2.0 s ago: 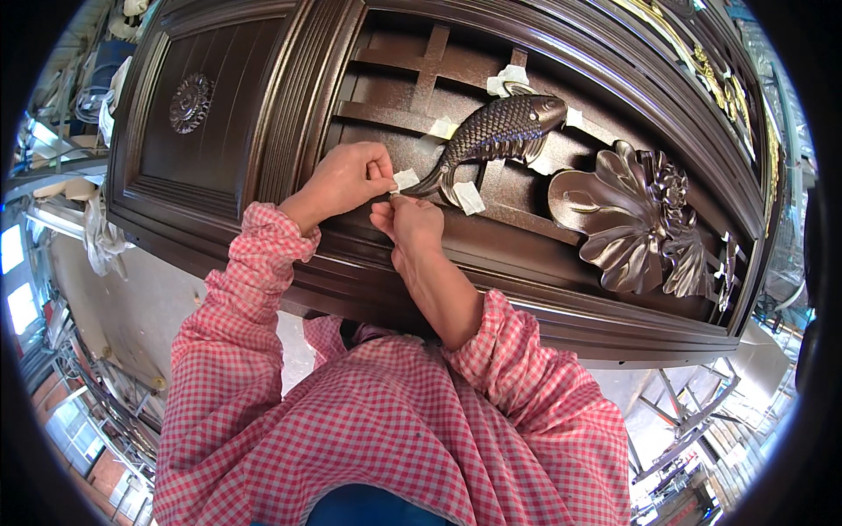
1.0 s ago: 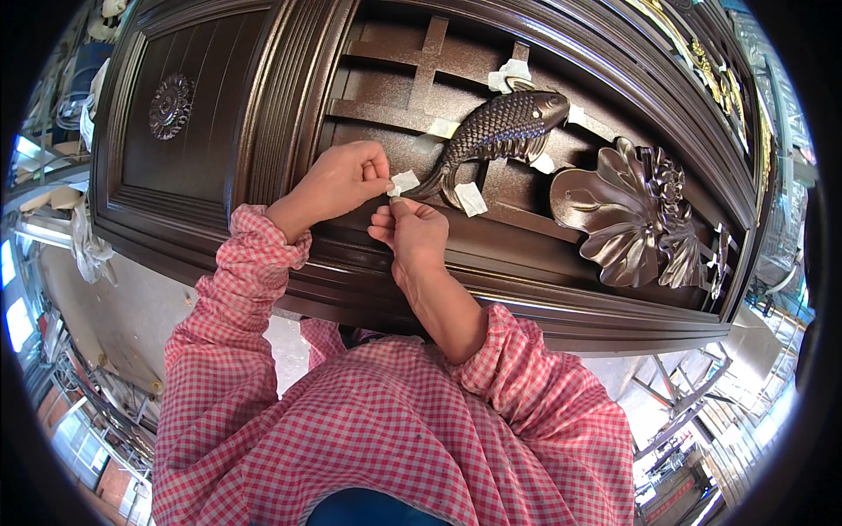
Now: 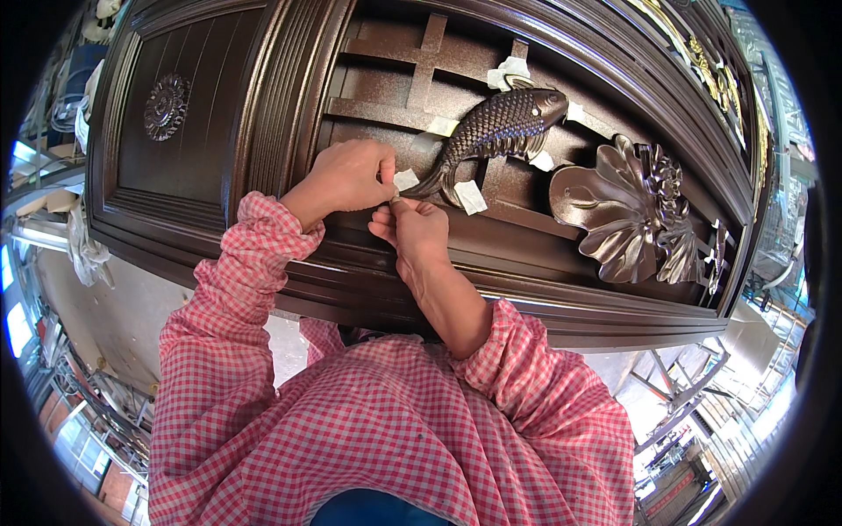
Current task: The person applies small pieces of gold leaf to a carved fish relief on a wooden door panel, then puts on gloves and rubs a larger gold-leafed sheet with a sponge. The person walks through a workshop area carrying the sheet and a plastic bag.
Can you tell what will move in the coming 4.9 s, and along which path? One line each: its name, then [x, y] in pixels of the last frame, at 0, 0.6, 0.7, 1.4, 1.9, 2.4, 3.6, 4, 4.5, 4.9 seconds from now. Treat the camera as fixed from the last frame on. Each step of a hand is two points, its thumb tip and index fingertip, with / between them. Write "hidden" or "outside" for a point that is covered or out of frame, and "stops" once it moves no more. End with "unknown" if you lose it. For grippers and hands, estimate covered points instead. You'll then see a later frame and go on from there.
left hand: [386, 190]/[377, 183] [384, 192]/[377, 181] [384, 192]/[377, 179] [392, 201]/[376, 181] [391, 177]/[375, 167] [408, 205]/[412, 191] [404, 145]/[393, 138] [413, 145]/[399, 139] [408, 160]/[392, 158] [425, 142]/[414, 148]
right hand: [394, 196]/[387, 205] [395, 196]/[389, 202] [395, 195]/[390, 202] [406, 215]/[401, 218] [470, 253]/[471, 252] [475, 256]/[478, 253] [469, 262]/[473, 257] [478, 243]/[481, 239] [450, 132]/[451, 122] [431, 133]/[435, 120]

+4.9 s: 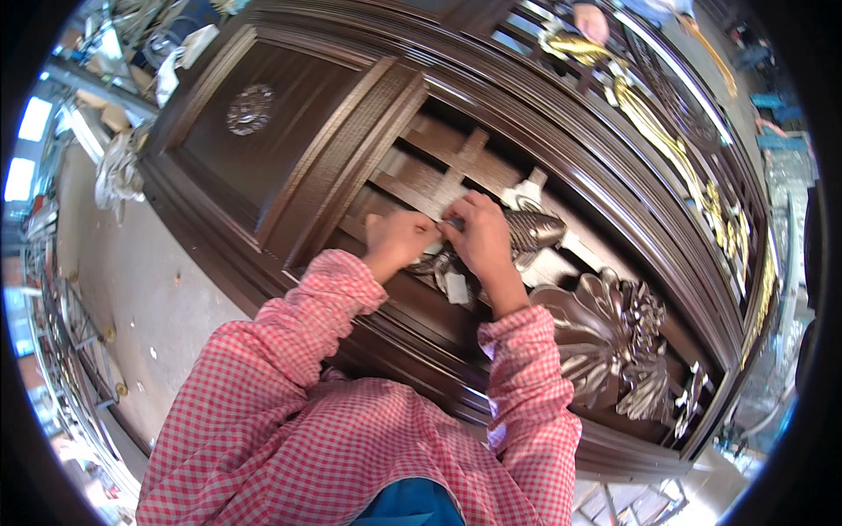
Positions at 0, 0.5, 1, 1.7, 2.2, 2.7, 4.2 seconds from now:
cream masking tape strip with yellowish end: [429, 241] [418, 251] [406, 262] [425, 316] [422, 300] [417, 315] [424, 283]
left hand: [439, 234]/[429, 236] [440, 239]/[435, 245] [404, 257]/[407, 255] [410, 318]/[400, 270] [408, 298]/[402, 276] [417, 312]/[413, 311] [414, 288]/[393, 256]
right hand: [446, 227]/[452, 218] [450, 229]/[454, 216] [471, 243]/[465, 242] [442, 317]/[442, 317] [432, 303]/[432, 303] [425, 306]/[427, 304] [434, 287]/[427, 292]

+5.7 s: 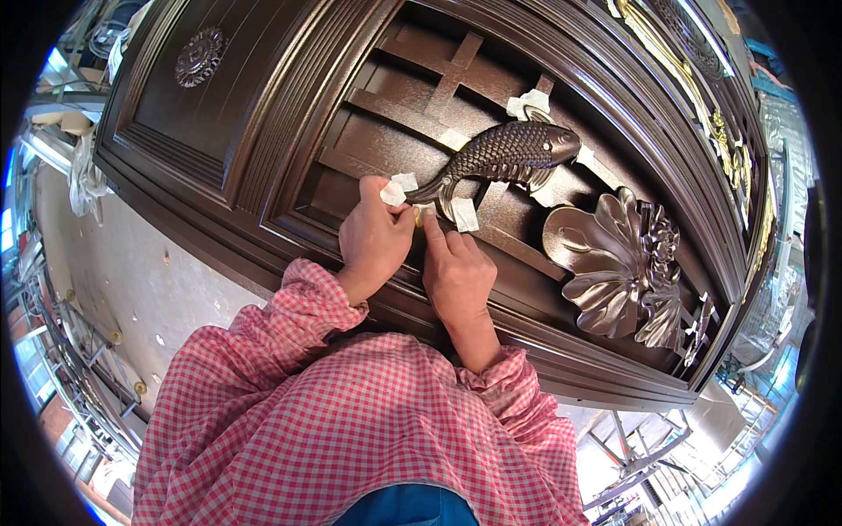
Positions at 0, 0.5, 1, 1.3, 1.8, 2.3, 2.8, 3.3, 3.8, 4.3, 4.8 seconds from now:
small white masking tape square: [392, 193] [394, 194] [383, 192] [403, 209] [431, 244] [425, 262] [416, 242] [418, 223] [410, 217] hidden hidden
narrow white masking tape scrap: hidden hidden hidden hidden hidden hidden [447, 256] [445, 245] [436, 245] [437, 221] [436, 214]
left hand: [410, 210]/[384, 188] [409, 208]/[385, 188] [399, 208]/[375, 187] [395, 231]/[402, 208] [416, 251]/[403, 210] [419, 265]/[417, 264] [409, 238]/[413, 237] [431, 248]/[417, 220] [420, 243]/[407, 214] [408, 237]/[403, 231] [403, 257]/[402, 249]
right hand: [437, 244]/[431, 213] [438, 247]/[431, 206] [430, 252]/[417, 213] [433, 235]/[429, 225] [436, 251]/[436, 252] [437, 265]/[442, 256] [452, 247]/[445, 247] [445, 251]/[448, 237] [453, 249]/[454, 243] [441, 229]/[435, 233] [439, 227]/[435, 229]

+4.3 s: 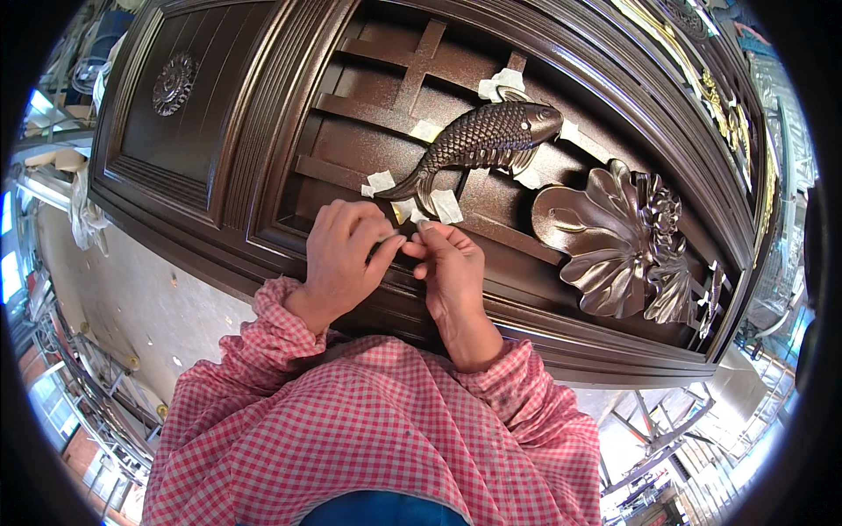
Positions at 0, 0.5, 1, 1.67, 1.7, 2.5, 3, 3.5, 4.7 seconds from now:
small white masking tape square: hidden hidden hidden hidden hidden [406, 242] [394, 237] [408, 234] [429, 256]
left hand: [389, 236]/[383, 231] [389, 256]/[387, 249] [391, 254]/[392, 245] [393, 257]/[400, 250] [394, 258]/[400, 250] [406, 243]/[401, 238] [391, 234]/[390, 233] [397, 233]/[400, 229] [433, 259]/[433, 248]
right hand: [425, 224]/[421, 228] [425, 222]/[421, 224] [423, 221]/[419, 224] [448, 244]/[437, 242] [449, 247]/[439, 244] [458, 259]/[448, 219] [445, 236]/[437, 195] [444, 219]/[444, 184] [443, 268]/[448, 268]

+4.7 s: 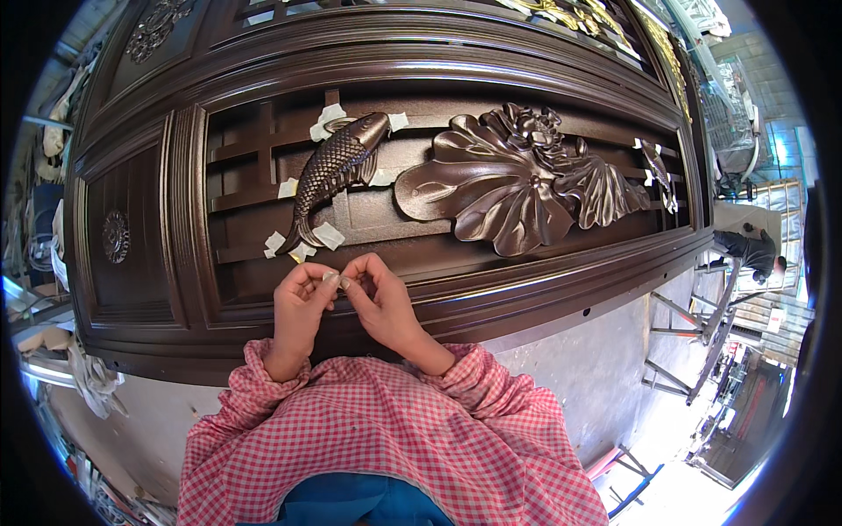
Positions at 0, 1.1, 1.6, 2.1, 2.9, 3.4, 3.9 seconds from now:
small white masking tape square: [331, 279] [347, 280] [343, 275] [312, 258] [539, 281] [539, 282] [518, 283]
left hand: [335, 279]/[333, 272] [340, 281]/[338, 282] [336, 274]/[334, 277] [304, 258]/[302, 262] [526, 286]/[527, 284] [533, 289]/[533, 287] [521, 287]/[515, 279]
right hand: [345, 282]/[350, 281] [489, 270]/[494, 262] [484, 267]/[489, 256] [470, 275]/[476, 263] [553, 284]/[554, 259] [549, 281]/[543, 271] [544, 275]/[545, 270]

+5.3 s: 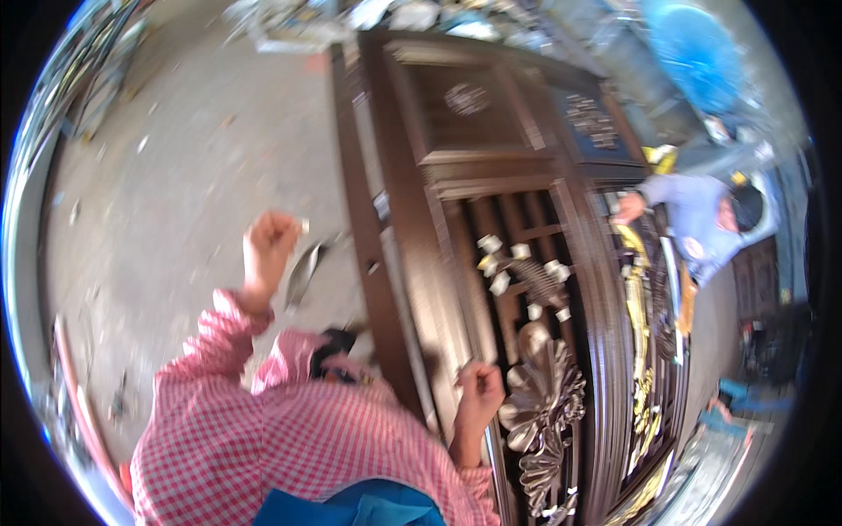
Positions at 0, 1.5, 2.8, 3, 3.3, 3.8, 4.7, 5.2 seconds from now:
black and orange work gloves: hidden hidden [63, 273] [60, 276] [40, 311] hidden hidden hidden
left hand: [297, 228]/[296, 228] [198, 341]/[195, 349] [61, 290]/[62, 291] [57, 274]/[59, 277] [63, 291]/[66, 292] unknown
right hand: [467, 368]/[468, 369] [264, 239]/[268, 236] [67, 241]/[70, 248] [55, 257]/[60, 264] [61, 287]/[67, 292] [42, 316]/[45, 321] unknown

